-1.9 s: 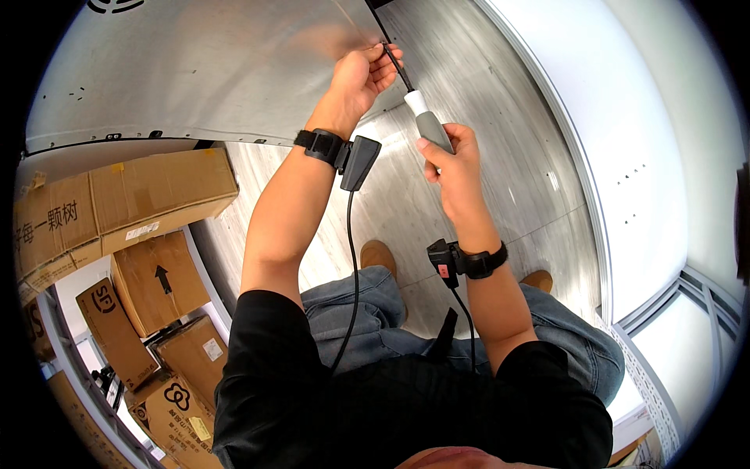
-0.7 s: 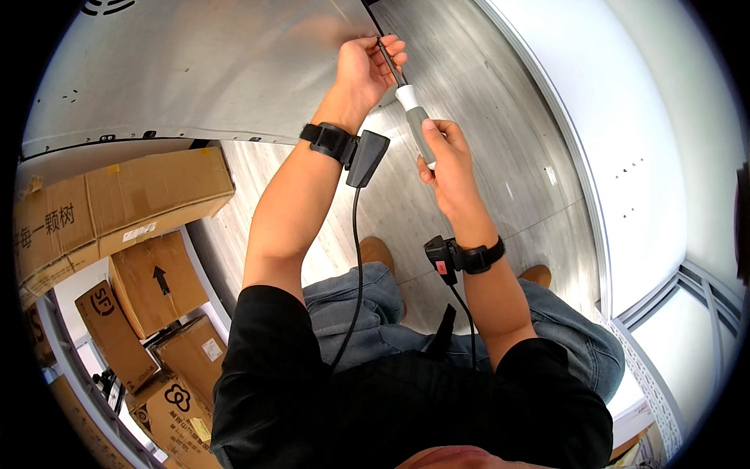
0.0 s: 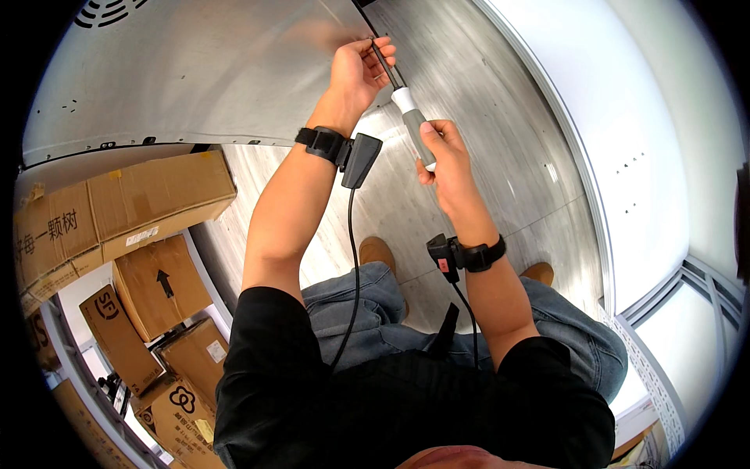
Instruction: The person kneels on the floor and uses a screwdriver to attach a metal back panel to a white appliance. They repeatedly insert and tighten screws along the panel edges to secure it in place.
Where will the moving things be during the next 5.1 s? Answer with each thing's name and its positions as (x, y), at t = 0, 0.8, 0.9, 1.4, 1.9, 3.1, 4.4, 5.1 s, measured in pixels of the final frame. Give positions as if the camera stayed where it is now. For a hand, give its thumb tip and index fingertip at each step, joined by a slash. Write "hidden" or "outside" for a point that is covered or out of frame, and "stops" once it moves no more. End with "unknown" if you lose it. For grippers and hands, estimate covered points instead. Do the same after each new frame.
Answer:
screwdriver with gray and white handle: (407, 104) (409, 102) (413, 101) (409, 100) (408, 101) (409, 101) (688, 215) (624, 257)
small metal screw: (634, 204) (634, 204) (634, 204) (634, 204) (634, 204) (634, 204) (634, 204) (624, 180)
left hand: (368, 42)/(387, 40) (367, 42)/(390, 39) (367, 42)/(391, 38) (366, 42)/(390, 37) (367, 42)/(389, 38) (370, 40)/(389, 37) (634, 165)/(633, 169) (617, 196)/(617, 191)
right hand: (428, 121)/(423, 132) (423, 123)/(428, 127) (423, 128)/(440, 120) (430, 122)/(429, 124) (431, 123)/(424, 131) (436, 117)/(423, 123) (702, 234)/(694, 221) (624, 272)/(622, 264)

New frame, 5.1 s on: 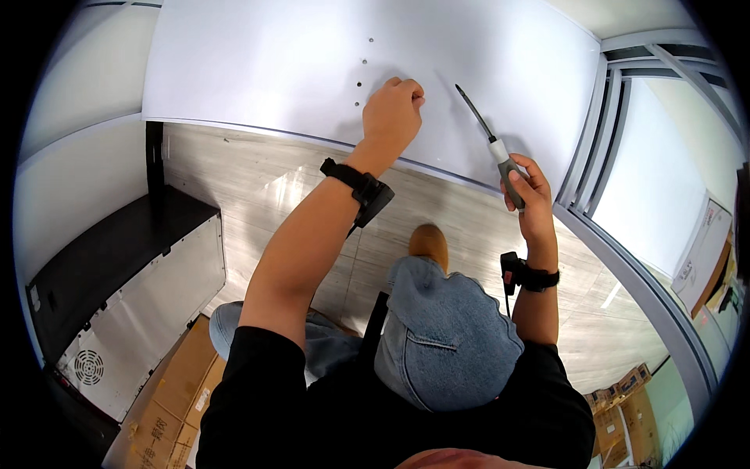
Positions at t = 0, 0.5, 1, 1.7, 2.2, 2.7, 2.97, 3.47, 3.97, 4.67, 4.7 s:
screwdriver with gray and white handle: (498, 150) (407, 155) (250, 218) (165, 288) (219, 265) (227, 245) stops
small metal screw: (349, 117) (303, 129) (212, 236) (176, 279) (193, 251) (192, 227) (192, 227) (191, 227) (187, 232) stops
left hand: (419, 100)/(416, 93) (297, 127)/(309, 123) (215, 237)/(217, 230) (180, 274)/(180, 272) (194, 249)/(196, 244) (194, 225)/(198, 221) stops
right hand: (512, 171)/(507, 157) (435, 166)/(425, 149) (256, 223)/(259, 207) (166, 286)/(157, 270) (232, 276)/(233, 257) (237, 259)/(242, 242) (238, 260)/(241, 243) (236, 261)/(240, 245) (238, 265)/(240, 243) (231, 256)/(244, 249) (231, 257)/(244, 251)

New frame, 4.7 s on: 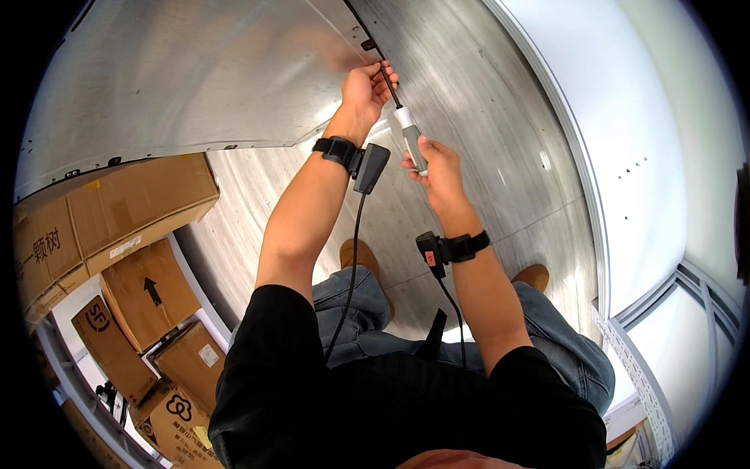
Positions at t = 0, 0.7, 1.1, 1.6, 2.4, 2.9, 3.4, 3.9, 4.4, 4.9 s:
screwdriver with gray and white handle: (404, 118) (404, 116) (404, 116) (405, 116) (411, 117) (431, 118) (505, 153) (542, 193) (494, 136) (387, 119)
small metal screw: (626, 218) (626, 218) (626, 218) (626, 218) (626, 218) (626, 218) (626, 218) (557, 136) (469, 100) (354, 75)
left hand: (376, 65)/(386, 64) (377, 62)/(393, 60) (377, 60)/(391, 59) (375, 60)/(388, 58) (382, 69)/(392, 65) (413, 66)/(420, 66) (503, 90)/(511, 95) (557, 141)/(558, 134) (480, 81)/(483, 83) (361, 80)/(366, 81)
right hand: (416, 137)/(414, 142) (416, 134)/(413, 141) (420, 133)/(410, 142) (421, 133)/(412, 142) (420, 138)/(420, 137) (428, 141)/(441, 136) (500, 172)/(508, 167) (530, 207)/(538, 205) (492, 157)/(502, 147) (392, 138)/(397, 126)

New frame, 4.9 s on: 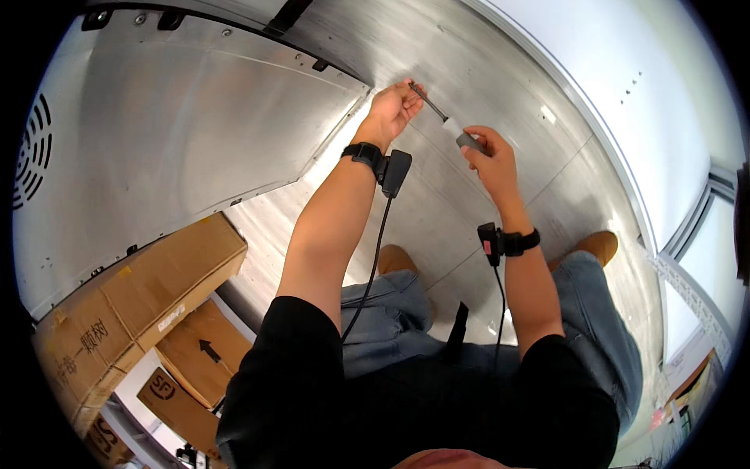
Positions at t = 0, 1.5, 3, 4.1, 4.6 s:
screwdriver with gray and white handle: (454, 128) (408, 132) stops
small metal screw: (411, 83) (372, 89) (374, 88) (375, 87) hidden
left hand: (406, 82)/(413, 83) (369, 95)/(376, 93) stops
right hand: (464, 150)/(465, 135) (417, 152)/(422, 141) (418, 146)/(431, 138) (434, 136)/(425, 147) (435, 138)/(426, 148)

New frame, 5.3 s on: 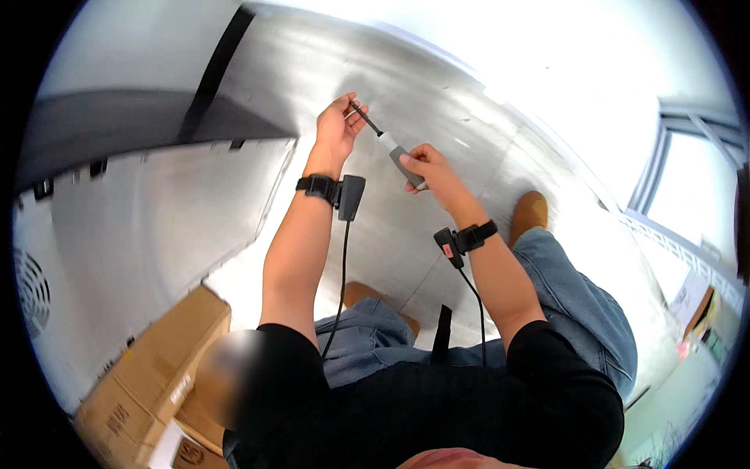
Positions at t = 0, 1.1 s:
screwdriver with gray and white handle: (388, 143) (570, 115)
left hand: (344, 97)/(355, 95) (540, 32)/(536, 30)
right hand: (407, 153)/(407, 156) (575, 140)/(573, 136)

